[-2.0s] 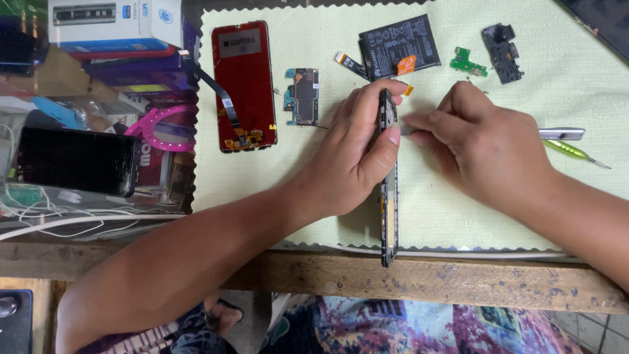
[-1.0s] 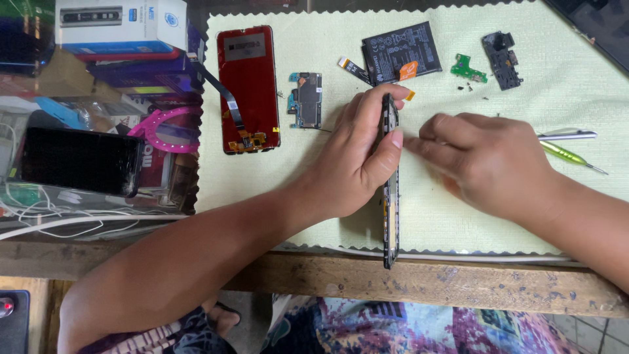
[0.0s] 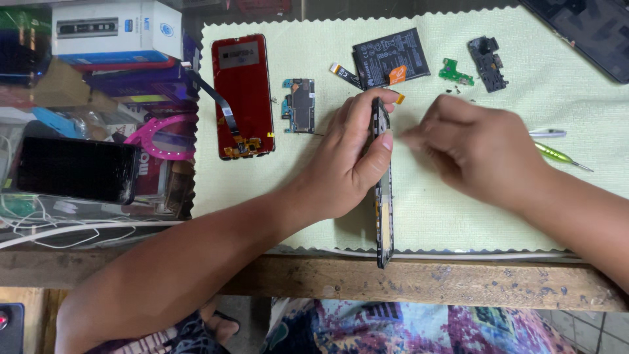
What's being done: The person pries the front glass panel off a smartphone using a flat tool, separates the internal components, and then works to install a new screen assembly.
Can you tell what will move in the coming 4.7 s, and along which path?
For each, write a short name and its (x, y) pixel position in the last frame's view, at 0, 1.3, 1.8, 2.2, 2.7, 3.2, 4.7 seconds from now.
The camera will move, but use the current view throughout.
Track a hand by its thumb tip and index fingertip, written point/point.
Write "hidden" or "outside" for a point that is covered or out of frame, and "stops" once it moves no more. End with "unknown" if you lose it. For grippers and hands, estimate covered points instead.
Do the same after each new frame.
silver utility knife: (543, 134) (535, 137) (535, 144) (535, 138) (531, 127) (528, 126) (529, 116)
right hand: (421, 148)/(408, 135) (411, 150)/(403, 142) (412, 146)/(407, 137) (422, 163)/(408, 146) (424, 166)/(401, 146) (416, 149)/(404, 136) (417, 155)/(402, 142)

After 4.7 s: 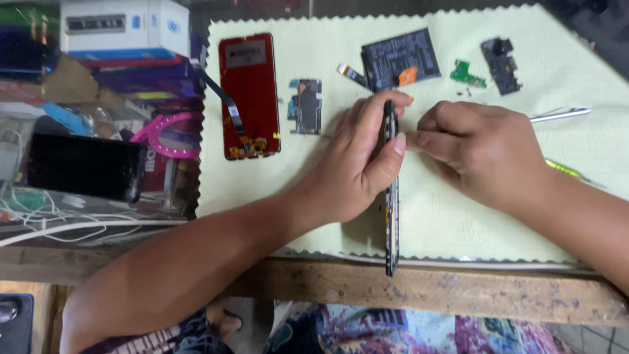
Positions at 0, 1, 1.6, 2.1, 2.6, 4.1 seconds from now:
silver utility knife: (546, 117) (553, 139) (549, 124) (552, 128) (547, 122) (570, 144)
left hand: (403, 141)/(405, 100) (401, 141)/(403, 97) (402, 137)/(405, 93) (400, 138)/(403, 94) (399, 137)/(404, 94) (405, 127)/(408, 91)
right hand: (427, 155)/(412, 142) (420, 142)/(413, 133) (419, 143)/(410, 136) (424, 146)/(415, 140) (420, 151)/(413, 142) (429, 124)/(421, 114)

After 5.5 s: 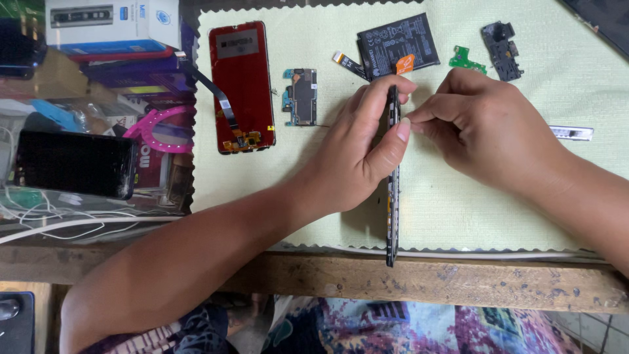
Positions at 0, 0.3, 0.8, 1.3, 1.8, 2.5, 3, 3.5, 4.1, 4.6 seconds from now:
silver utility knife: (564, 133) (564, 131) (562, 127) (571, 156) (560, 146) (559, 126) (557, 146) (557, 142) (558, 134) (557, 134)
left hand: (404, 126)/(408, 88) (405, 127)/(405, 91) (404, 128)/(408, 89) (408, 126)/(406, 91) (406, 130)/(405, 93) (404, 128)/(401, 97) (402, 130)/(399, 100) (402, 129)/(401, 94) (400, 131)/(399, 92) (402, 131)/(399, 97)
right hand: (425, 132)/(416, 121) (426, 136)/(415, 124) (425, 141)/(417, 132) (431, 140)/(424, 129) (427, 142)/(418, 131) (429, 152)/(419, 143) (423, 134)/(419, 124) (423, 137)/(417, 125) (425, 149)/(420, 138) (426, 150)/(419, 139)

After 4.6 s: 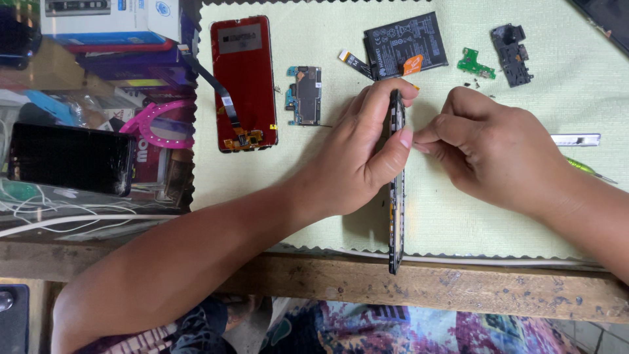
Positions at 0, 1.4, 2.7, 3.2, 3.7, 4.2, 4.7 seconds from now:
black smartphone frame: (396, 184) (398, 187) (387, 183) (382, 172) (390, 169) (391, 181) (391, 182)
silver utility knife: (567, 141) (566, 137) (588, 168) (564, 179) (568, 172) (575, 168) (568, 163)
left hand: (409, 134)/(406, 99) (410, 136)/(409, 95) (399, 132)/(397, 95) (379, 112)/(392, 75) (395, 110)/(400, 78) (403, 125)/(400, 90) (403, 126)/(400, 91)

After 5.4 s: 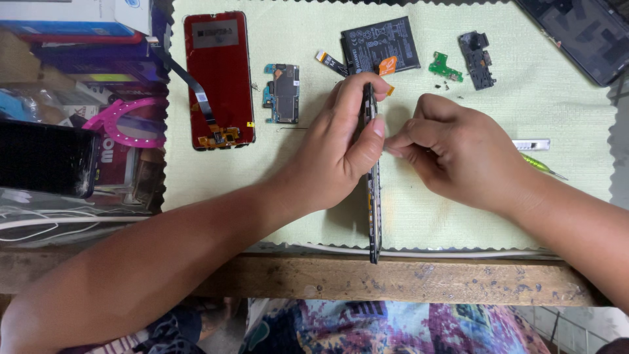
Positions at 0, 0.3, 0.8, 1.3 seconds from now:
silver utility knife: (527, 145) (528, 147) (528, 136) (538, 172)
right hand: (403, 157)/(393, 149) (404, 153)/(398, 145) (404, 159)/(396, 151) (408, 159)/(407, 153)

